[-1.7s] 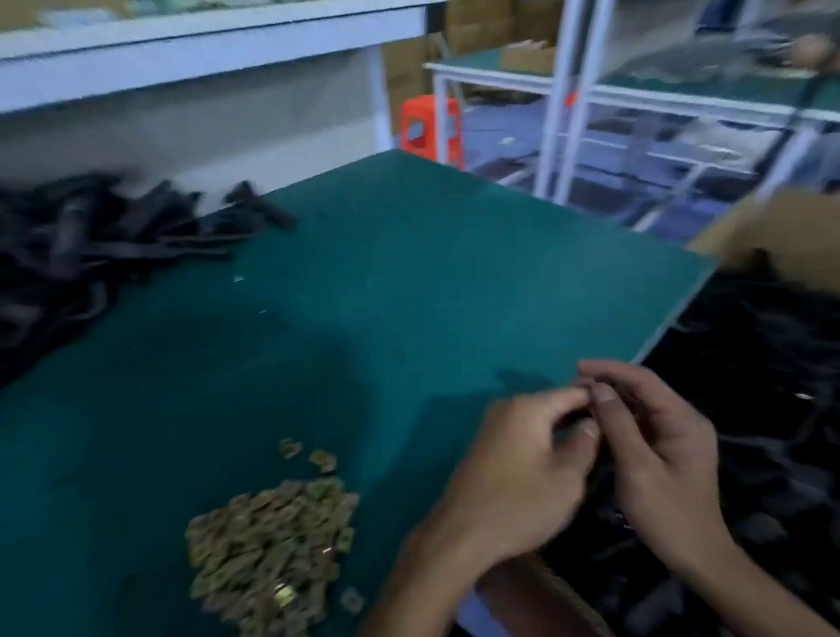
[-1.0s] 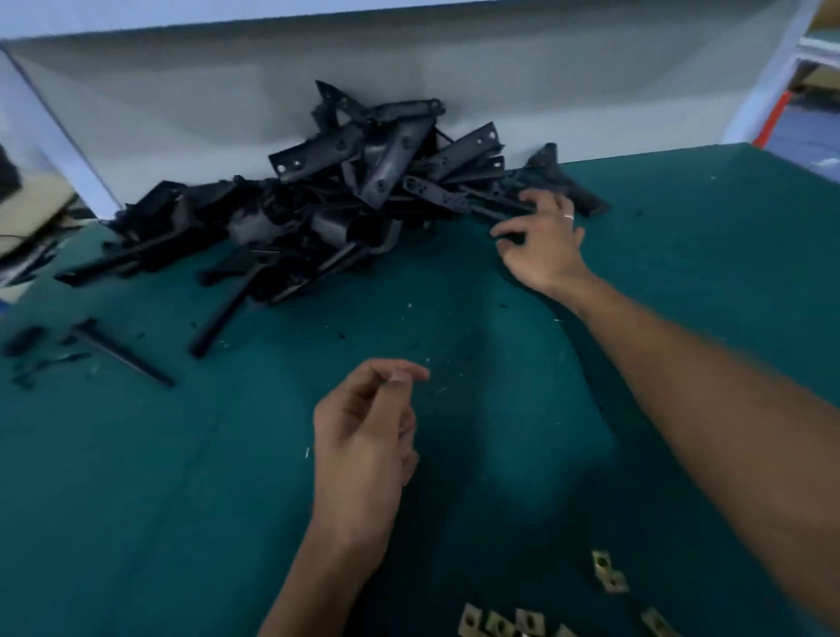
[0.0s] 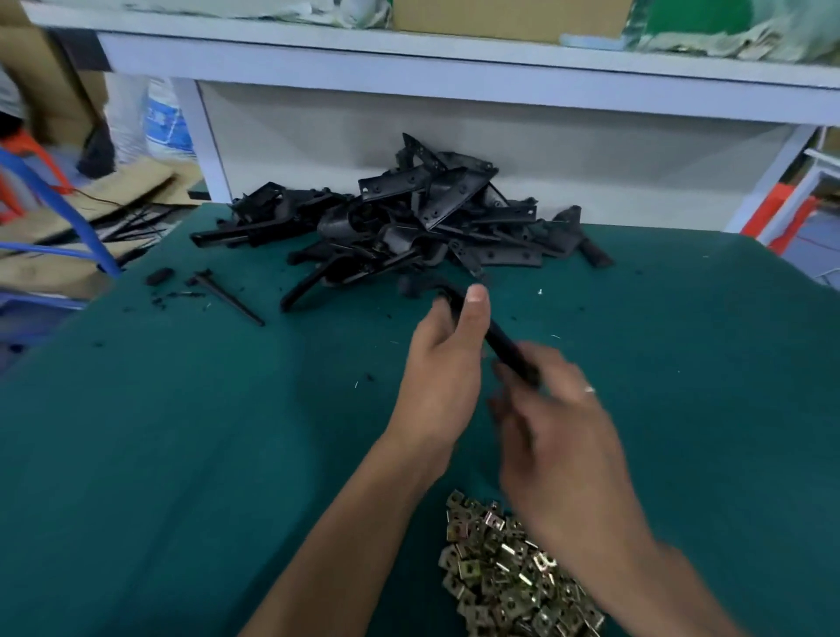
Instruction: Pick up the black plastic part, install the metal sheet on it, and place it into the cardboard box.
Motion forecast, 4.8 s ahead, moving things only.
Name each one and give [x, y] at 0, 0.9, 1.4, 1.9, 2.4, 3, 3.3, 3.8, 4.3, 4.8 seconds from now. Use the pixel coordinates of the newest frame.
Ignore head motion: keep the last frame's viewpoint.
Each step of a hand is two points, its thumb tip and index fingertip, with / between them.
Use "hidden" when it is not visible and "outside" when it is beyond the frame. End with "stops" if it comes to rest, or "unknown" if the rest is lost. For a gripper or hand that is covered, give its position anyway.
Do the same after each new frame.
black plastic bracket: [488, 331] [480, 363] [467, 348] [416, 352] [431, 358] [433, 354] [426, 355] [443, 375] [442, 388] [445, 393]
brass metal clip: [550, 486] [550, 486] [546, 485] [568, 404] [501, 359] [493, 356] [478, 359] [491, 370] [494, 380] [498, 391]
brass metal clip: [555, 489] [555, 489] [555, 489] [555, 489] [555, 489] [555, 489] [555, 489] [555, 489] [543, 434] [510, 340]
left hand: [480, 289]/[461, 305] [482, 355]/[453, 388] [419, 367]/[445, 298] [429, 331]/[439, 320] [464, 348]/[447, 353] [464, 354]/[454, 353] [459, 352]/[449, 355] [461, 335]/[463, 369] [459, 336]/[472, 372] [470, 347]/[474, 369]
right hand: [498, 408]/[482, 374] [595, 459]/[578, 438] [539, 494]/[540, 481] [573, 407]/[574, 395] [508, 365]/[507, 350] [499, 359]/[495, 355] [519, 355]/[492, 362] [565, 463]/[551, 437] [544, 441]/[547, 442] [520, 347]/[513, 332]

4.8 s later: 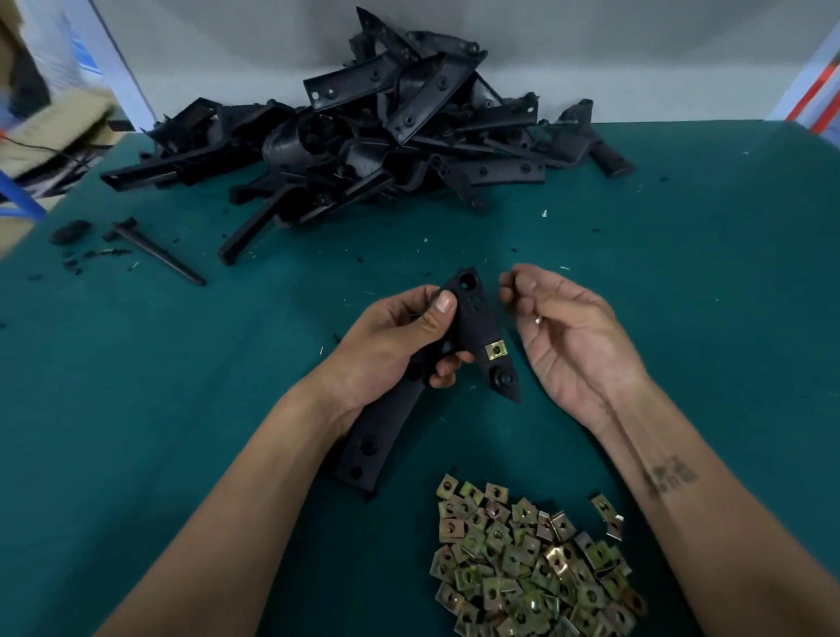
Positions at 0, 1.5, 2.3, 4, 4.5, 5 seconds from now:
black plastic bracket: [428, 357] [421, 362] [414, 365] outside hidden hidden
brass metal clip: [509, 282] [488, 298] [463, 297] hidden hidden hidden
left hand: [457, 297]/[464, 323] [456, 300]/[461, 314] [442, 300]/[448, 315] unknown
right hand: [523, 290]/[513, 271] [500, 299]/[516, 245] [488, 317]/[480, 297] outside outside [823, 482]/[827, 464]

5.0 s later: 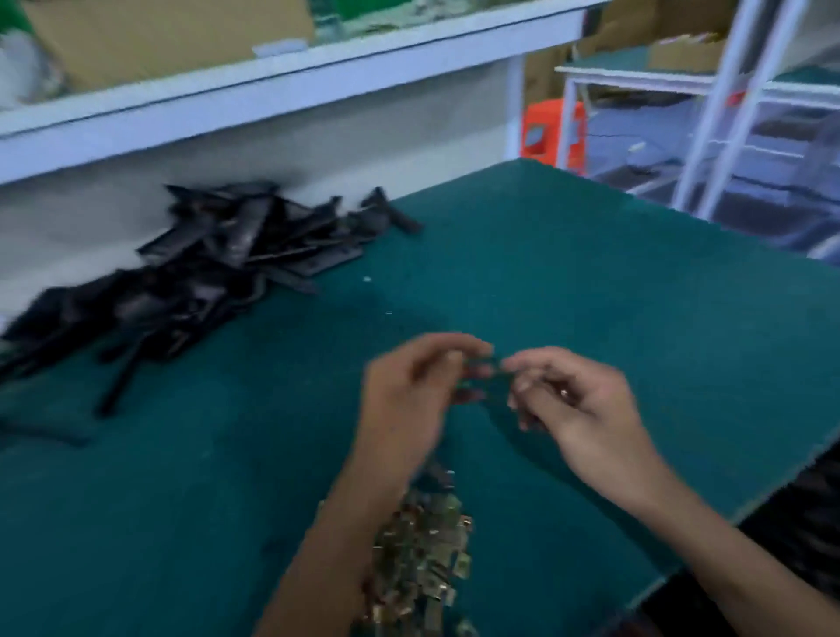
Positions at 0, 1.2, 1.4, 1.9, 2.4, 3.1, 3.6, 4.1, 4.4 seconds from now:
black plastic bracket: hidden [319, 232] [305, 219] [240, 314] [270, 375] [299, 387] [299, 386] [284, 381] [291, 380]
brass metal clip: [430, 469] [430, 469] [430, 469] [430, 469] [430, 469] [425, 456] [410, 448] [331, 356] [328, 356]
left hand: [486, 315]/[505, 308] [265, 387]/[277, 377] [265, 369]/[277, 365] [177, 295]/[248, 343] [277, 364]/[272, 397] [303, 372]/[294, 410] [303, 373]/[295, 411] [297, 370]/[285, 407] [302, 373]/[289, 405]
right hand: [520, 385]/[504, 374] [350, 229]/[343, 217] [327, 254]/[341, 250] [242, 400]/[247, 406] [394, 399]/[383, 403] [433, 460]/[413, 454] [405, 460]/[417, 455] [335, 359]/[333, 348] [328, 360]/[325, 351]

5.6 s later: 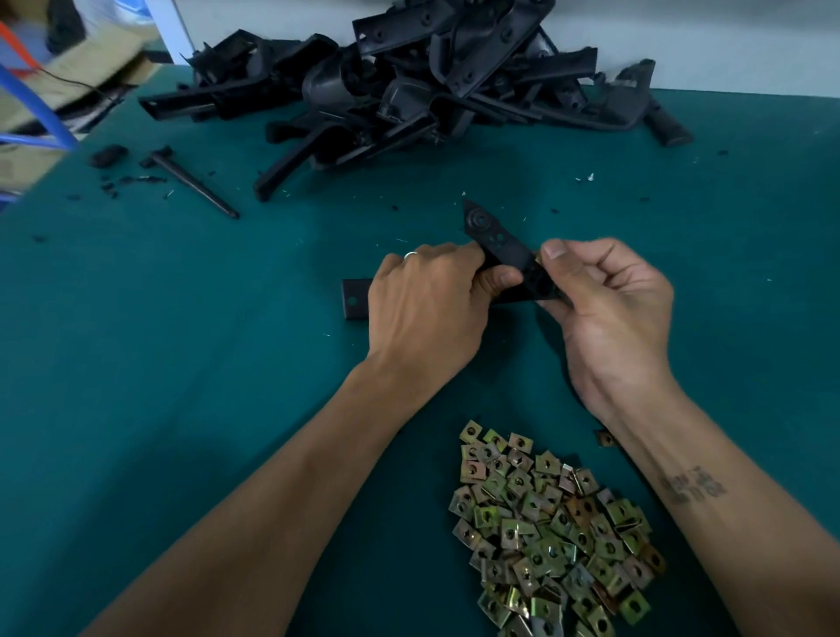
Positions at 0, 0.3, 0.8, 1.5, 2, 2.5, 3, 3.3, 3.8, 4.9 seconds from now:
black plastic bracket: [491, 263] [488, 263] [483, 256] [498, 272] [514, 286] [528, 301] [523, 300] [522, 302] [525, 308] [463, 200]
brass metal clip: [539, 260] [536, 265] [521, 264] [533, 278] [546, 296] [556, 312] [550, 311] [552, 305] [556, 311] hidden
brass metal clip: [605, 437] [605, 437] [605, 437] [607, 335] [544, 252] [546, 257] [538, 255] [535, 250] [543, 255] hidden
left hand: [518, 253]/[470, 286] [514, 254]/[469, 289] [503, 249]/[461, 288] [491, 243]/[460, 298] [502, 259]/[472, 303] [519, 269]/[490, 308] [516, 268]/[484, 305] [512, 261]/[483, 304] [521, 267]/[486, 306] unknown
right hand: [545, 247]/[552, 260] [537, 255]/[550, 267] [587, 260]/[553, 264] [608, 343]/[605, 334] [557, 258]/[552, 242] [554, 252]/[565, 245] [538, 251]/[554, 261] [541, 256]/[546, 255] [546, 255]/[559, 255] [469, 339]/[494, 276]

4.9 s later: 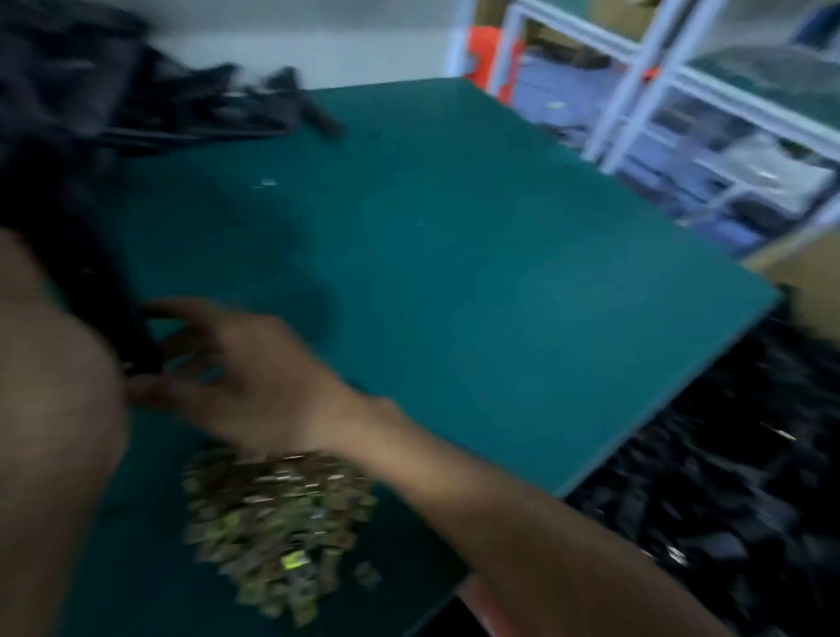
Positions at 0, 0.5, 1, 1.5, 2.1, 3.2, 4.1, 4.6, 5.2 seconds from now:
black plastic bracket: [79, 256] [757, 385] [688, 521] hidden hidden hidden hidden hidden hidden
black plastic bracket: [312, 112] [312, 112] [312, 112] [312, 112] [319, 115] [94, 191] [171, 311] [192, 301] [181, 303]
brass metal clip: hidden hidden hidden hidden hidden hidden [259, 421] [232, 280] [210, 279]
right hand: [163, 379]/[171, 311] [707, 431]/[699, 421] [706, 504]/[695, 495] [638, 347]/[630, 342] [339, 120]/[336, 119] [145, 343]/[140, 352] [264, 424]/[256, 424] [236, 280]/[212, 267] [218, 285]/[215, 268]

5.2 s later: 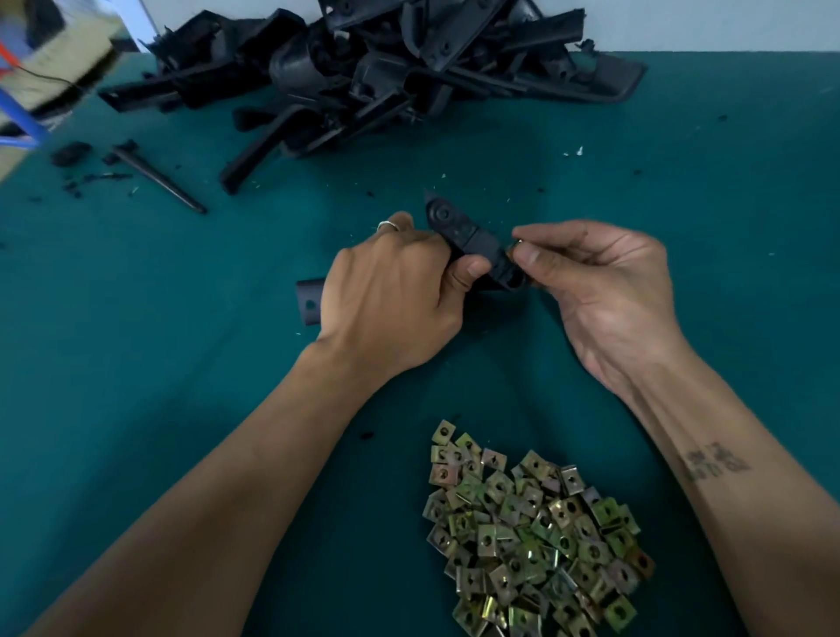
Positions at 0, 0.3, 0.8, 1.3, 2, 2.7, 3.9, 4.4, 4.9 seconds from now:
black plastic bracket: [457, 256] [456, 255] [458, 263] [460, 265] [461, 265] [453, 260] [451, 251] [491, 302] [485, 305]
brass metal clip: [516, 246] [511, 248] [515, 260] [518, 265] [521, 264] [503, 268] [490, 263] [524, 318] [520, 317]
brass metal clip: hidden hidden hidden hidden hidden hidden [492, 298] [511, 258] [504, 260]
left hand: [487, 250]/[434, 282] [483, 250]/[431, 283] [486, 257]/[430, 286] [488, 260]/[428, 289] [493, 259]/[432, 289] [478, 251]/[419, 285] [460, 238]/[418, 279] [496, 280]/[456, 303] [497, 284]/[447, 309]
right hand: [521, 255]/[526, 235] [513, 256]/[529, 242] [514, 266]/[528, 257] [515, 269]/[534, 269] [519, 261]/[534, 257] [516, 261]/[525, 270] [494, 303]/[501, 298] [517, 253]/[520, 231] [508, 255]/[519, 257]

